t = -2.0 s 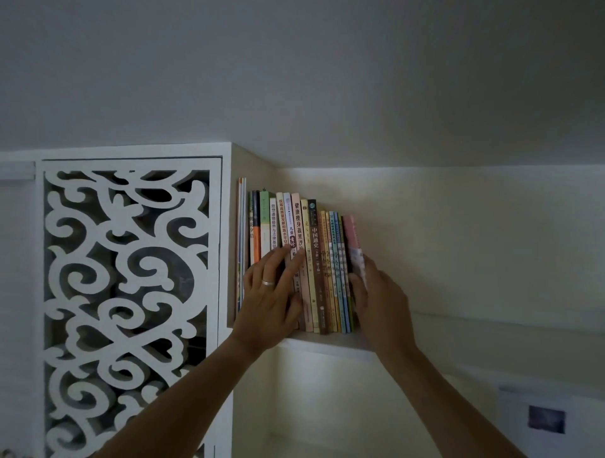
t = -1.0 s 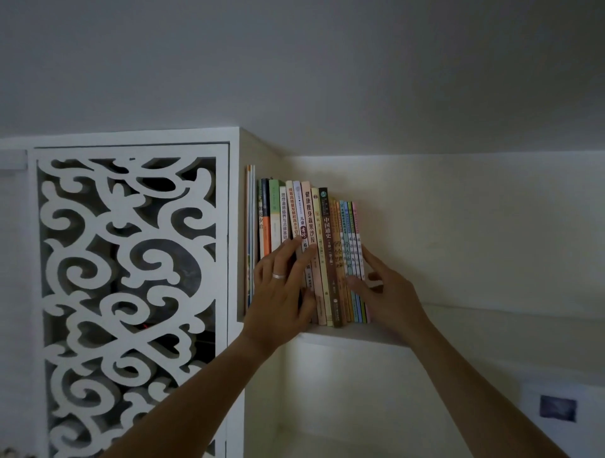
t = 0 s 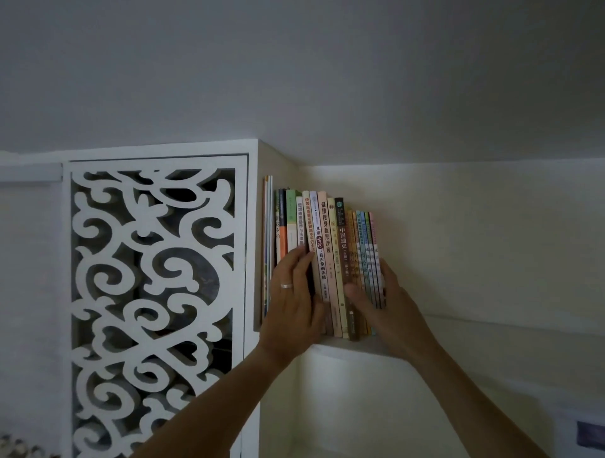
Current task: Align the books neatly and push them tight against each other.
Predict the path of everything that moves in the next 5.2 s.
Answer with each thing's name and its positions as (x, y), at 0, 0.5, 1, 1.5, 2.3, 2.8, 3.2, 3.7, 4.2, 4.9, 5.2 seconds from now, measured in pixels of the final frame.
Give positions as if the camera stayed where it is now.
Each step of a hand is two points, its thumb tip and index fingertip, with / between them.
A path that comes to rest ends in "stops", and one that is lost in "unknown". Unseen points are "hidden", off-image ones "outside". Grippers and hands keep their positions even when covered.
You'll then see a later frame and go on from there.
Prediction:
green and cream book: (292, 240) (292, 240) (292, 240) (292, 240) (303, 269) (298, 260) (298, 256) (292, 274) (296, 261) (326, 293) (338, 294)
white and brown book: (302, 238) (304, 247) (319, 261) (324, 265) (324, 265) (324, 265) (324, 265) (324, 265) (324, 265) hidden hidden
bunch of pastel and dark books: (329, 264) (343, 262) (347, 258) (358, 256) (353, 258) (343, 255) (341, 257) (339, 257) (337, 260) (351, 236) (345, 242)
bunch of thin colorful books: (366, 269) (376, 262) (377, 254) (390, 255) (405, 257) (404, 255) (412, 262) (406, 266) (410, 269) (459, 259) (459, 259)
left hand: (322, 290)/(312, 254) (312, 289)/(302, 262) (309, 289)/(311, 253) (321, 286)/(299, 249) (313, 207)/(308, 189) (308, 187)/(288, 177) (291, 197)/(284, 203) (299, 296)/(287, 285) (302, 268)/(292, 261) (364, 385)/(342, 300) (270, 290)/(282, 288)
right hand: (343, 285)/(364, 257) (333, 310)/(402, 249) (323, 298)/(404, 249) (328, 296)/(410, 251) (329, 297)/(409, 252) (327, 299)/(398, 253) (328, 298)/(398, 254) (324, 301)/(397, 255) (346, 283)/(393, 256) (328, 273)/(327, 264) (351, 261)/(344, 250)

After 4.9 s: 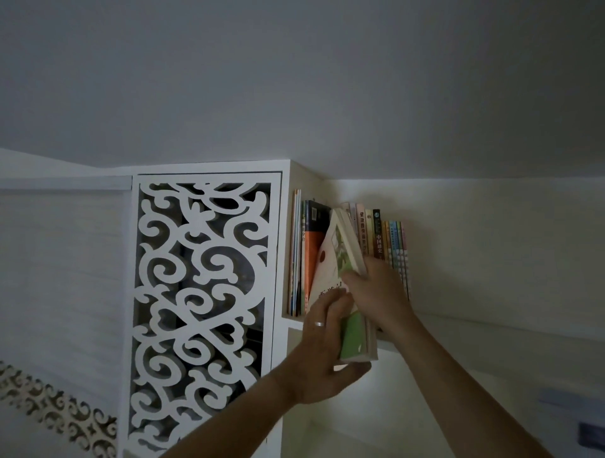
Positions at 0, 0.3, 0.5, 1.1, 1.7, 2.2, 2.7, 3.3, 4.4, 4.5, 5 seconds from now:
green and cream book: (341, 281) (349, 280) (343, 281) (259, 271) (295, 266) (311, 254) (323, 252) (336, 256) stops
orange and black book: (312, 253) (312, 253) (312, 253) (312, 253) (312, 253) (312, 253) (312, 253) (312, 253) (332, 250) (338, 249) (327, 245)
white and brown book: hidden hidden hidden (327, 260) (337, 255) (346, 256) (348, 255) (346, 258) (340, 258) stops
bunch of pastel and dark books: (365, 241) (360, 246) (357, 250) (349, 258) (358, 252) (366, 252) (368, 254) (368, 256) (359, 255) stops
bunch of thin colorful books: (397, 260) (397, 260) (389, 261) (374, 263) (381, 256) (393, 257) (392, 256) (383, 255) (391, 257) stops
left hand: (371, 359)/(355, 292) (298, 281)/(307, 281) (316, 275)/(327, 281) (248, 265)/(243, 258) (291, 260)/(286, 252) (313, 259)/(299, 246) (331, 258)/(319, 241) (335, 267)/(328, 241) (324, 225)/(319, 203) (327, 222)/(322, 202) (317, 243)/(313, 244)
right hand: (345, 270)/(344, 263) (362, 260)/(357, 251) (364, 262)/(354, 249) (315, 290)/(384, 248) (334, 276)/(401, 251) (340, 267)/(407, 253) (339, 263)/(407, 254) (336, 277)/(404, 253) (335, 285)/(397, 252) stops

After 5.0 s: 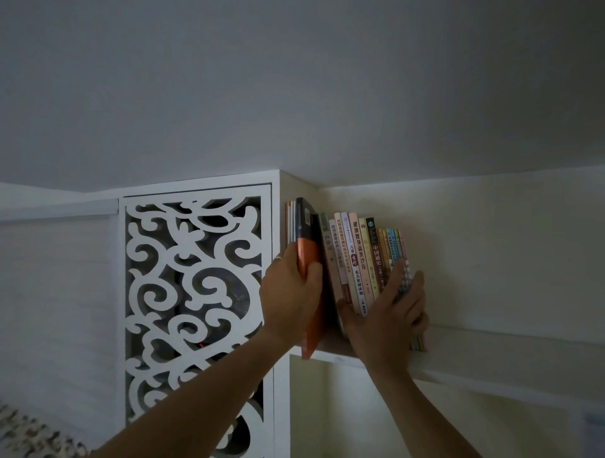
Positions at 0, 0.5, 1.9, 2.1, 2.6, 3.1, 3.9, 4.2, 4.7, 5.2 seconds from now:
green and cream book: (332, 272) (326, 276) (331, 291) (326, 288) (342, 281) (357, 276) (335, 277) (328, 274) (302, 270) (293, 265)
orange and black book: (309, 276) (298, 300) (276, 309) (253, 282) (289, 281) (319, 270) (319, 263) (322, 259) (308, 260) (304, 258)
white and brown book: (341, 274) (340, 273) (339, 280) (337, 279) (345, 276) (356, 275) (355, 277) (352, 276) (330, 274) (325, 273)
bunch of pastel and dark books: (361, 268) (361, 269) (361, 273) (359, 273) (365, 268) (377, 269) (379, 271) (377, 270) (352, 269) (347, 274)
bunch of thin colorful books: (397, 276) (395, 276) (395, 280) (394, 279) (400, 278) (411, 274) (413, 277) (411, 275) (384, 273) (378, 274)
thin green-spined book: (299, 247) (299, 247) (299, 247) (299, 247) hidden hidden (304, 252) (317, 254) (305, 256) (301, 254)
left hand: (313, 259)/(309, 260) (313, 280)/(331, 253) (265, 284)/(246, 279) (237, 257)/(232, 270) (271, 266)/(269, 267) (313, 272)/(301, 261) (326, 297)/(316, 262) (329, 299)/(321, 267) (329, 297)/(314, 272) (328, 300)/(318, 265)
right hand: (338, 302)/(403, 264) (336, 303)/(400, 266) (333, 303)/(398, 266) (321, 305)/(400, 266) (338, 294)/(408, 263) (345, 289)/(419, 266) (339, 299)/(415, 265) (337, 300)/(413, 266) (325, 291)/(386, 264) (328, 314)/(382, 259)

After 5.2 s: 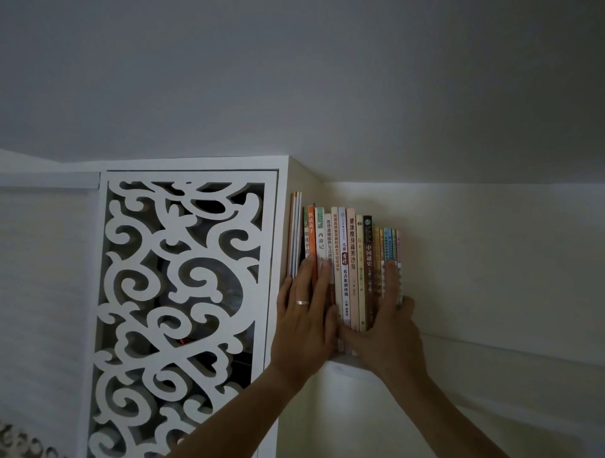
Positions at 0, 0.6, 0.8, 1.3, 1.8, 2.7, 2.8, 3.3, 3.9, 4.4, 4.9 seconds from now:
white and brown book: (330, 274) (328, 276) (328, 276) (328, 276) (328, 276) (327, 276) (326, 276) (322, 266) (324, 273) (328, 272) (396, 278)
left hand: (331, 303)/(322, 264) (339, 307)/(318, 266) (353, 330)/(318, 266) (350, 303)/(319, 257) (332, 251)/(310, 206) (337, 249)/(327, 210) (345, 249)/(326, 212) (334, 263)/(313, 240) (338, 280)/(327, 248) (339, 276)/(310, 225) (397, 295)/(369, 234)
right hand: (329, 319)/(393, 263) (332, 334)/(398, 262) (337, 351)/(400, 267) (339, 353)/(392, 271) (338, 352)/(393, 272) (336, 349)/(391, 272) (336, 348)/(393, 272) (337, 350)/(392, 274) (336, 349)/(390, 279) (371, 296)/(392, 275) (373, 298)/(422, 264)

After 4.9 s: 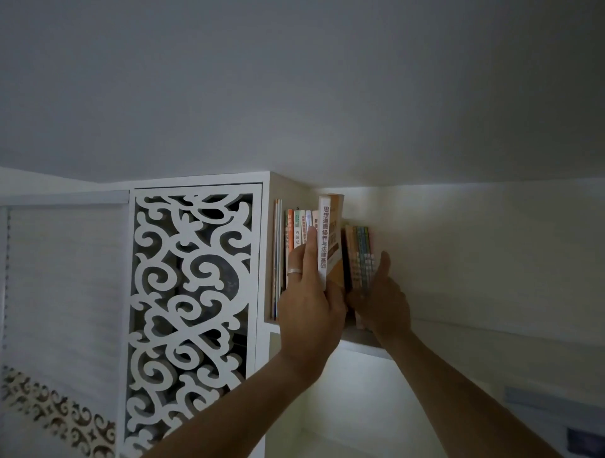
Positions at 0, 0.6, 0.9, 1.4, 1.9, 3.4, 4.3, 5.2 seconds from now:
white and brown book: (329, 260) (342, 263) (342, 261) (339, 261) (332, 267) (346, 267) (339, 267) (333, 267)
bunch of pastel and dark books: (311, 227) (317, 247) (317, 244) (317, 242) (313, 251) (320, 263) (317, 262) (315, 258)
bunch of thin colorful books: (360, 269) (393, 271) (386, 270) (357, 275) (346, 272) (356, 268) (353, 272) (350, 270)
left hand: (328, 271)/(311, 229) (344, 271)/(332, 245) (344, 275)/(331, 252) (349, 278)/(330, 247) (332, 274)/(312, 241) (329, 294)/(308, 278) (345, 304)/(316, 262) (346, 310)/(322, 259)
right hand: (340, 282)/(383, 254) (373, 289)/(413, 261) (375, 292)/(409, 265) (332, 317)/(363, 272) (312, 324)/(346, 274) (313, 318)/(365, 265) (328, 321)/(356, 264) (337, 317)/(360, 267)

